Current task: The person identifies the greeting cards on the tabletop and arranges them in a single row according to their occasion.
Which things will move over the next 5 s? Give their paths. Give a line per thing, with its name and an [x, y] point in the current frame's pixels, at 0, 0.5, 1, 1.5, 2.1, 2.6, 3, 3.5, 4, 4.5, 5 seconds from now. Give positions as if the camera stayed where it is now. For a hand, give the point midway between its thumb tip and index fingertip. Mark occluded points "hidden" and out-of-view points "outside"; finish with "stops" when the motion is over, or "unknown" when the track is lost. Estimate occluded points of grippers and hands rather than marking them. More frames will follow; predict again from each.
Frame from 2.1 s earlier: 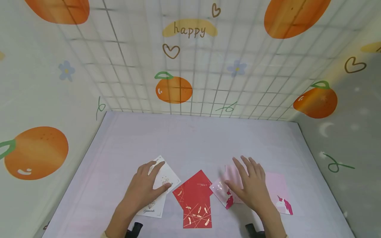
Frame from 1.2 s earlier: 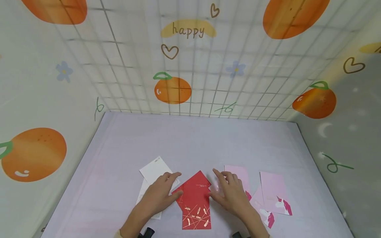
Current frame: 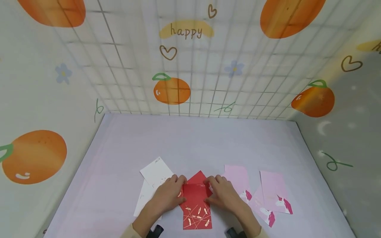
red greeting card with gold pattern: [197, 206] [197, 206] [196, 206] [197, 201] [199, 187] [199, 184] [195, 178] [192, 175] [189, 169] [174, 156] [159, 146]
left hand: [185, 192] [185, 194] [185, 194] [185, 192] [189, 186] [188, 188] [184, 182] [182, 181] [177, 174] [162, 162] [148, 151]
right hand: [204, 192] [203, 191] [202, 193] [202, 186] [207, 173] [206, 170] [206, 170] [203, 179] [199, 174] [184, 160] [171, 148]

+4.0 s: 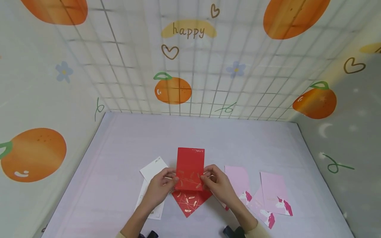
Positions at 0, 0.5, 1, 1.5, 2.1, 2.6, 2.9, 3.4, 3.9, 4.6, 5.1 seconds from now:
red greeting card with gold pattern: [190, 169] [175, 156] [160, 145] [142, 130] [135, 130] stops
left hand: [177, 174] [163, 161] [148, 151] [130, 135] [121, 134] [122, 135] [125, 133] [144, 142] [166, 160] [181, 171] [194, 174]
right hand: [200, 174] [185, 161] [171, 148] [154, 136] [143, 135] [144, 136] [148, 134] [162, 141] [181, 157] [196, 170] [203, 174]

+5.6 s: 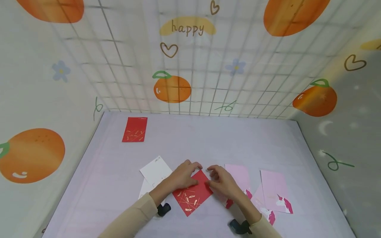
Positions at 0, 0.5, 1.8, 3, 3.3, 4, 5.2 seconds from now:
red greeting card with gold pattern: [195, 192] [194, 195] [190, 190] [197, 180] [202, 174] [203, 170] [197, 158]
left hand: [199, 175] [196, 174] [188, 169] [190, 171] [191, 174] [190, 175] [184, 164]
right hand: [205, 176] [205, 177] [204, 178] [211, 166] [217, 161] [217, 161] [207, 167]

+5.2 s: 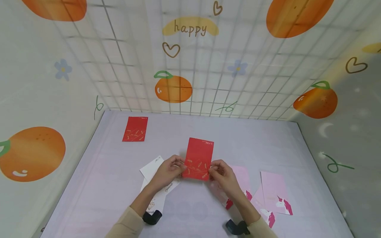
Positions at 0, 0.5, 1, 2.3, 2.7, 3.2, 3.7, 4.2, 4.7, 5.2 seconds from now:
red greeting card with gold pattern: [198, 159] [183, 144] [163, 129] [155, 129] stops
left hand: [185, 164] [170, 149] [152, 135] [145, 135] [147, 134] [159, 141] [168, 153] [171, 161] [174, 166] [171, 167]
right hand: [208, 167] [193, 150] [175, 136] [166, 134] [167, 134] [179, 139] [190, 150] [195, 159] [196, 164] [194, 165]

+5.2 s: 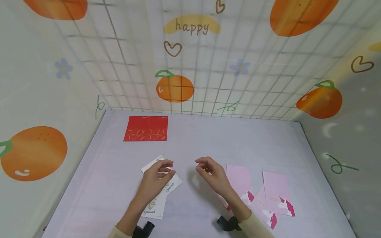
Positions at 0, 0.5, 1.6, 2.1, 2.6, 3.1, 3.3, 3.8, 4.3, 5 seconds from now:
pink unicorn greeting card: [233, 184] [233, 184] [233, 184] [233, 184] [233, 184] [245, 185] [245, 185] [246, 185] [246, 185] [249, 176]
left hand: [173, 167] [174, 169] [213, 172] [229, 171] [231, 173] [231, 173] [230, 173] [229, 173] [228, 174] [226, 173]
right hand: [195, 165] [197, 166] [233, 169] [241, 178] [242, 182] [241, 182] [242, 181] [243, 177] [243, 175] [247, 170]

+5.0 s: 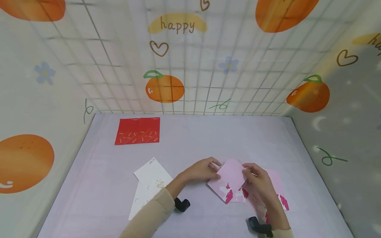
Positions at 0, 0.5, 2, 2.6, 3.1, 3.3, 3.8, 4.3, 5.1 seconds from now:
pink unicorn greeting card: [228, 180] [228, 181] [220, 158] [211, 153] [194, 143] [188, 139] [176, 129] [172, 128] [171, 129]
left hand: [219, 172] [215, 176] [207, 162] [198, 156] [182, 148] [176, 144] [165, 134] [162, 131] [162, 133]
right hand: [240, 168] [239, 167] [229, 167] [220, 160] [204, 150] [197, 145] [186, 134] [181, 132] [181, 133]

